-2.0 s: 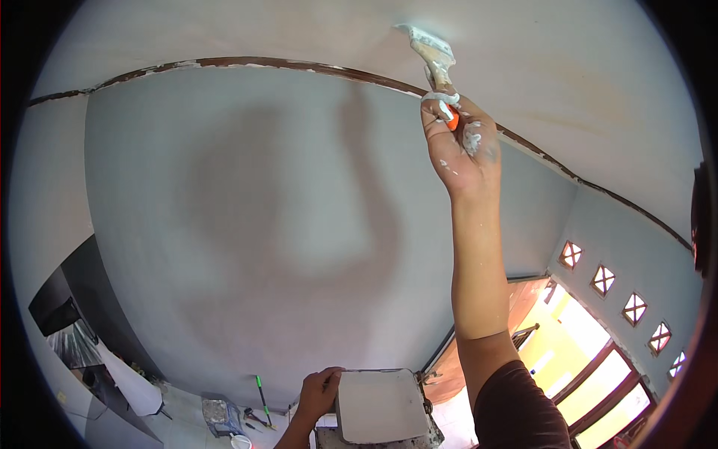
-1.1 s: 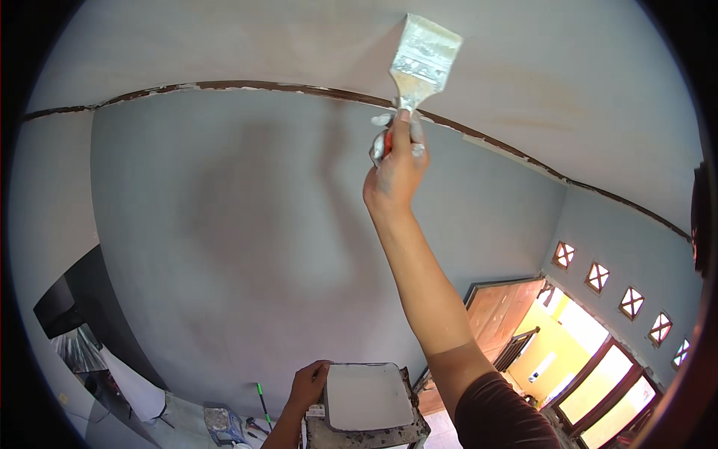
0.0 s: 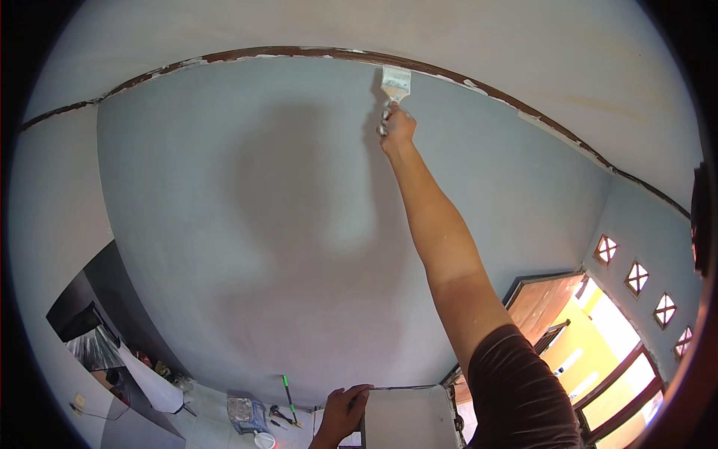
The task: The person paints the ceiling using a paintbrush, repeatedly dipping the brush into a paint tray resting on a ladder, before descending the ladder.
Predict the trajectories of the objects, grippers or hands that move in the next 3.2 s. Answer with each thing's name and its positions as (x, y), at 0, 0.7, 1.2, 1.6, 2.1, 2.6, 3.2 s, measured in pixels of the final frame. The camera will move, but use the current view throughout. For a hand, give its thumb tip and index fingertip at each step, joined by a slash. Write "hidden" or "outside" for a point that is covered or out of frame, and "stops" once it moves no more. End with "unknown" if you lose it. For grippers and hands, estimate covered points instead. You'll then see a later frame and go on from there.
paintbrush with orange-tipped handle: (394, 97) (389, 90) (395, 86) (395, 73) (410, 60) (400, 44) (383, 80)
left hand: (366, 394)/(370, 389) (367, 395)/(371, 389) (367, 398)/(370, 389) (374, 409)/(368, 391) (365, 393)/(369, 389) (371, 405)/(368, 390) (371, 397)/(368, 391)
right hand: (392, 102)/(388, 106) (392, 96)/(387, 101) (394, 98)/(392, 108) (395, 77)/(390, 82) (409, 80)/(396, 83) (396, 56)/(384, 71) (385, 81)/(375, 89)

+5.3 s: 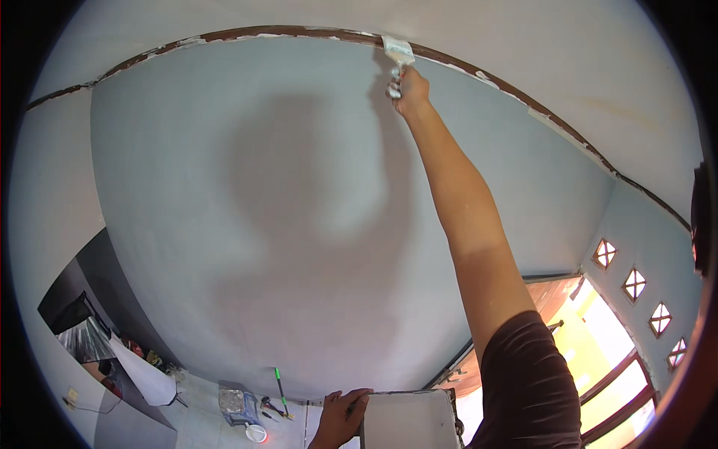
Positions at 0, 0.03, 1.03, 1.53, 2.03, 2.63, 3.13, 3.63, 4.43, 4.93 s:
paintbrush with orange-tipped handle: (399, 64) (396, 64) (476, 95) (448, 69) (467, 96) (471, 87) (478, 88) (485, 68) (583, 49) (598, 69)
right hand: (401, 68)/(397, 75) (399, 66)/(395, 71) (484, 102)/(480, 116) (454, 69)/(448, 76) (475, 100)/(471, 114) (471, 90)/(464, 100) (481, 90)/(477, 102) (488, 70)/(483, 84) (586, 69)/(567, 93) (600, 82)/(592, 99)

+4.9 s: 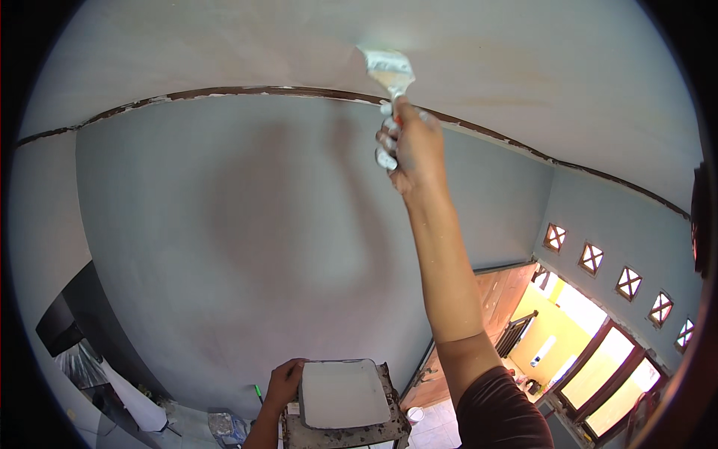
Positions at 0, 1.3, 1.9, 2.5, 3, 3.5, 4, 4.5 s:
paintbrush with orange-tipped handle: (395, 90) (372, 130) (347, 101) (387, 85) (411, 131) (379, 116) (400, 102) (432, 100)
right hand: (400, 98)/(390, 114) (373, 129)/(370, 138) (350, 99)/(344, 109) (394, 85)/(387, 102) (415, 143)/(408, 165) (383, 115)/(382, 124) (405, 103)/(403, 117) (434, 115)/(418, 132)

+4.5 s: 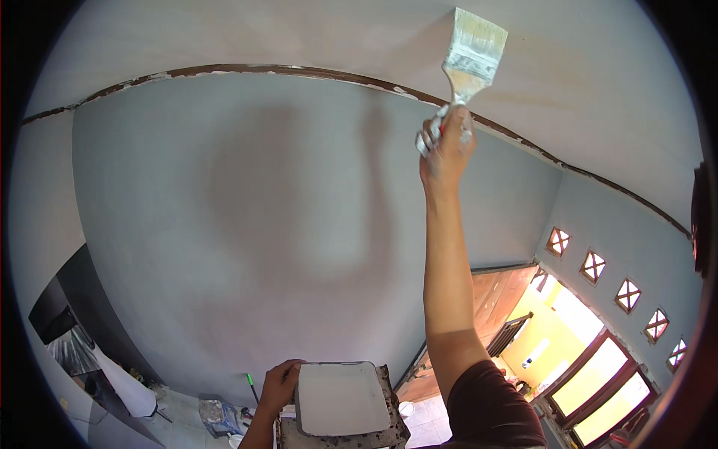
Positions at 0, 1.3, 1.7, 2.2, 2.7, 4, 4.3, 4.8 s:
paintbrush with orange-tipped handle: (462, 90) (396, 104) (428, 100) (546, 116) (459, 108) (540, 107) (484, 74) (424, 91)
right hand: (463, 106)/(444, 123) (397, 108)/(393, 123) (427, 106)/(422, 119) (547, 133)/(533, 158) (463, 116)/(454, 138) (536, 120)/(520, 151) (485, 90)/(462, 113) (424, 99)/(418, 116)

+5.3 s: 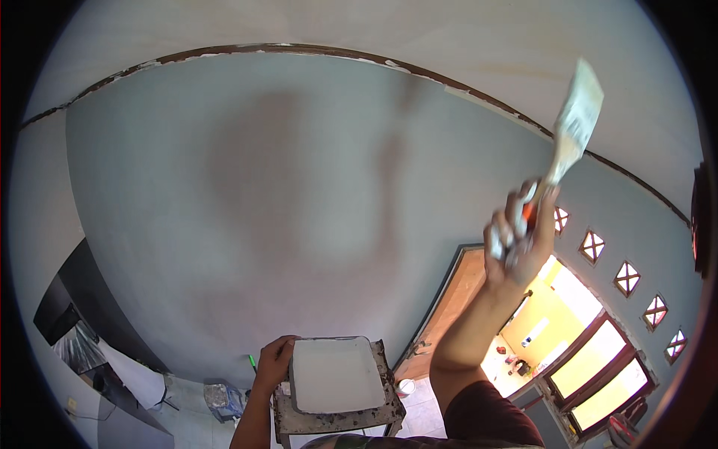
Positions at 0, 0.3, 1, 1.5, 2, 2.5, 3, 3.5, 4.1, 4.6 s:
paintbrush with orange-tipped handle: (560, 161) (428, 305) (361, 357) (346, 372) (345, 368) (384, 358) (404, 352) (422, 364) (399, 418) (415, 374)
right hand: (551, 194)/(527, 190) (443, 322)/(442, 320) (371, 355)/(375, 349) (342, 375)/(345, 367) (339, 376)/(340, 368) (380, 361)/(383, 351) (399, 356)/(402, 350) (417, 364)/(421, 356) (399, 433)/(389, 414) (430, 370)/(428, 364)

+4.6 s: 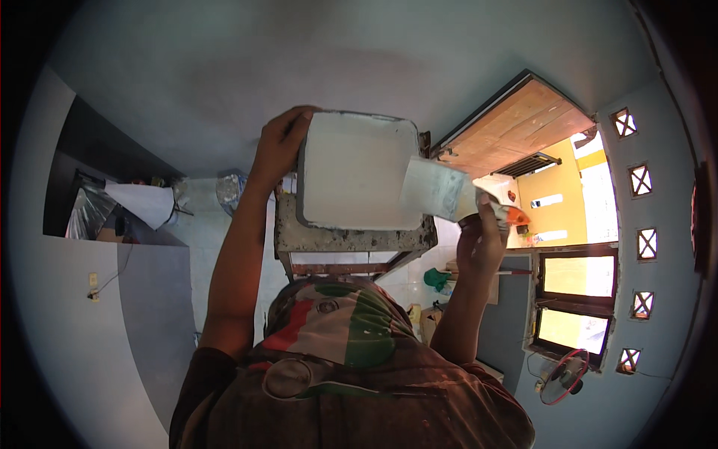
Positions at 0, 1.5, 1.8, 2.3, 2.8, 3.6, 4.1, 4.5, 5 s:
paintbrush with orange-tipped handle: (466, 200) (449, 159) (454, 162) (458, 165) outside hidden hidden hidden hidden
right hand: (487, 203)/(485, 192) (484, 177)/(465, 150) (492, 170)/(473, 146) (487, 177)/(472, 152) outside unknown

